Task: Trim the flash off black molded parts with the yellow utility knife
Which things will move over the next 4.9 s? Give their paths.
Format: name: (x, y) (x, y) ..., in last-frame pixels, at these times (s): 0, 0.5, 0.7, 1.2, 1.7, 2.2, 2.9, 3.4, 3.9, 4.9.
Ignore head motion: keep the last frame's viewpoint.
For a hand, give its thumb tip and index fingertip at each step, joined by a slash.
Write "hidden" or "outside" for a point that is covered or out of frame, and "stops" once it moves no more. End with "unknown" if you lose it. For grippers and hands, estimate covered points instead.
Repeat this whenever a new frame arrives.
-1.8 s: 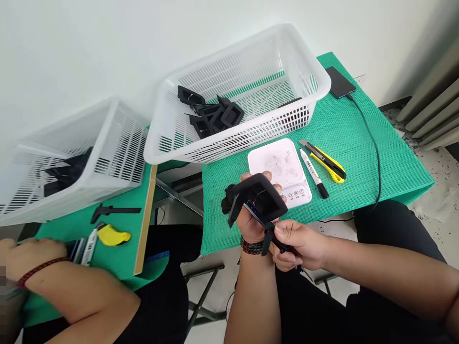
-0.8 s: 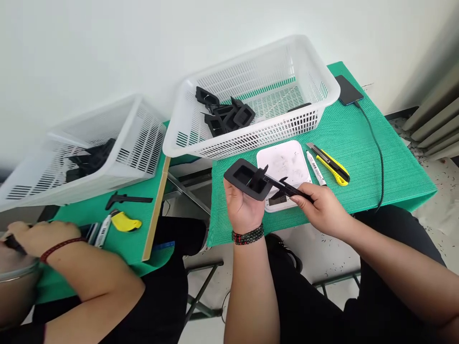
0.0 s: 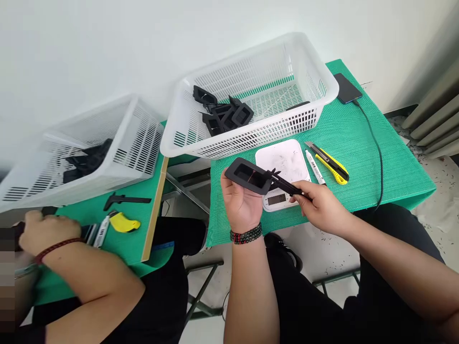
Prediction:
black rectangular molded frame part: (248, 177) (259, 177) (259, 178) (260, 175) (262, 176) (276, 170) (279, 171) (277, 172) (276, 170) (258, 168)
black plastic caliper: (288, 186) (295, 184) (295, 184) (295, 183) (299, 178) (303, 176) (304, 177) (302, 178) (304, 177) (323, 163)
left hand: (237, 180)/(232, 170) (248, 181)/(242, 169) (248, 181)/(242, 169) (250, 180)/(244, 169) (254, 181)/(244, 169) (282, 183)/(256, 171) (282, 183)/(263, 171) (282, 183)/(263, 173) (282, 181)/(263, 172) (265, 178)/(242, 173)
right hand: (297, 197)/(288, 198) (294, 191)/(301, 200) (295, 192)/(301, 201) (295, 192)/(306, 199) (296, 183)/(316, 193) (300, 182)/(311, 191) (303, 183)/(312, 191) (300, 185)/(308, 193) (301, 183)/(310, 191) (313, 163)/(314, 173)

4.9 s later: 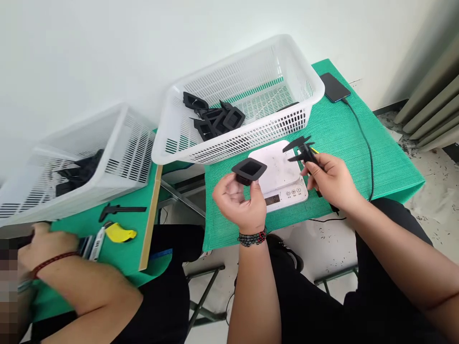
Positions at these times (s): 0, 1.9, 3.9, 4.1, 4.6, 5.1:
black rectangular molded frame part: (249, 171) (231, 202) (245, 181) (257, 187) (275, 214) (258, 205)
black plastic caliper: (313, 162) (350, 159) stops
left hand: (256, 180)/(233, 176) (235, 210)/(210, 205) (243, 188)/(223, 181) (247, 192)/(232, 178) (252, 211)/(274, 188) (242, 200)/(255, 185)

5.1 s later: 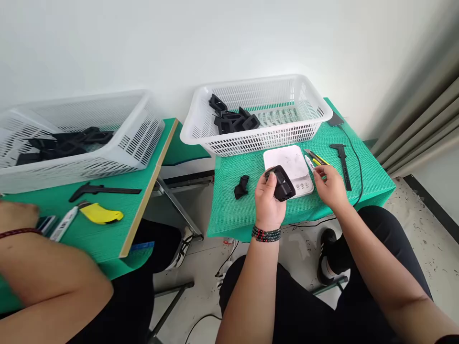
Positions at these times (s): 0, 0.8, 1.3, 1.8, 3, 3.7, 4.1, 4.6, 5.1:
black rectangular molded frame part: (280, 183) (282, 179) (282, 170) (329, 194) (320, 197) (313, 214) (317, 221) (332, 202) (317, 221)
small black cloth: (242, 186) (242, 186) (242, 186) (242, 186) (307, 202) (282, 193) (311, 198) (315, 204) (299, 192)
left hand: (274, 173)/(277, 170) (267, 166)/(277, 166) (267, 161)/(274, 159) (328, 173)/(331, 180) (321, 199)/(310, 198) (282, 184)/(291, 191) (315, 197)/(317, 197) (314, 203)/(316, 192) (299, 193)/(301, 187)
right hand: (314, 175)/(311, 173) (316, 181)/(308, 171) (317, 181)/(309, 170) (335, 184)/(323, 185) (334, 181)/(325, 184) (314, 192)/(307, 204) (314, 190)/(309, 205) (345, 178)/(331, 189) (325, 188)/(309, 198)

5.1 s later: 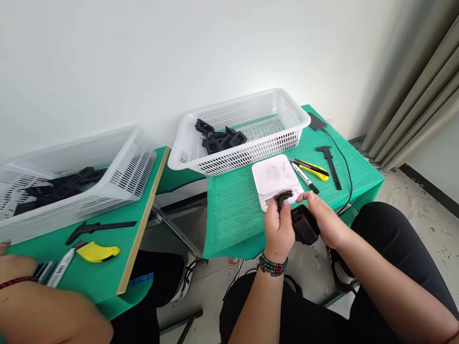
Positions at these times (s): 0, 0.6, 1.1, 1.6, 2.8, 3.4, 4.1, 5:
black rectangular molded frame part: (306, 225) (307, 220) (307, 224) (303, 219) (293, 246) (298, 211) (299, 203) (296, 211)
small black cloth: (283, 199) (291, 220) (291, 223) (288, 218) (273, 223) hidden hidden hidden
left hand: (284, 200)/(289, 194) (290, 209)/(302, 205) (284, 204)/(294, 210) (285, 210)/(296, 216) (265, 198)/(279, 210) (298, 213)/(307, 202) (302, 214)/(311, 201) (290, 208)/(302, 203)
right hand: (308, 191)/(297, 203) (302, 199)/(310, 211) (304, 194)/(306, 208) (309, 197)/(305, 203) (286, 218)/(292, 226) (299, 197)/(294, 200) (305, 194)/(299, 197) (302, 195)/(292, 198)

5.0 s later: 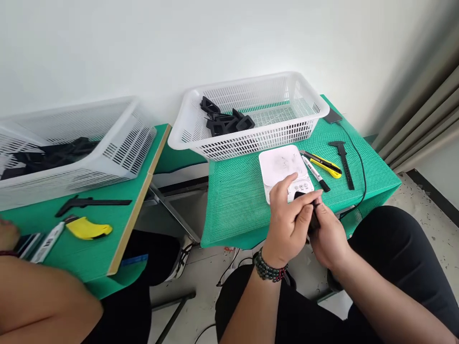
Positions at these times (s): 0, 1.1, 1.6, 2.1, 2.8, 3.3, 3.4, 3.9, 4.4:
black rectangular molded frame part: (308, 208) (311, 218) (320, 217) (320, 215) (322, 212) (343, 211) (349, 210) (382, 248) (308, 204)
small black cloth: hidden (301, 211) (312, 213) (306, 216) (292, 221) (339, 222) (342, 221) (360, 245) (293, 196)
left hand: (306, 206)/(316, 200) (312, 206)/(313, 192) (309, 200)/(306, 188) (329, 218)/(330, 186) (270, 208)/(293, 196) (338, 230)/(342, 207) (350, 233)/(354, 208) (373, 245)/(373, 241) (297, 197)/(300, 194)

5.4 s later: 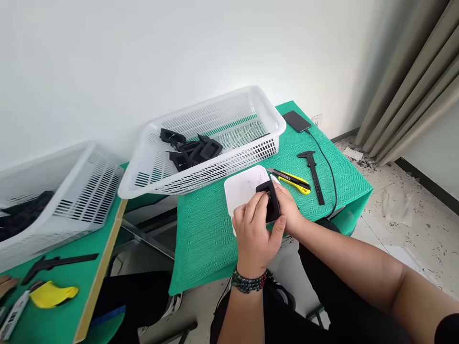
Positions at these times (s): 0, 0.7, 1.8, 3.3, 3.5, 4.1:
black rectangular molded frame part: (270, 201) (264, 212) (271, 211) (272, 198) (269, 205) (269, 210)
left hand: (282, 216)/(269, 193) (285, 222)/(273, 215) (285, 224)/(278, 212) (238, 219)/(229, 197) (301, 229)/(277, 199) (265, 212)/(249, 203)
right hand: (269, 181)/(265, 193) (264, 192)/(266, 206) (264, 191)/(260, 198) (286, 177)/(265, 182) (289, 185)/(254, 188) (293, 175)/(270, 183)

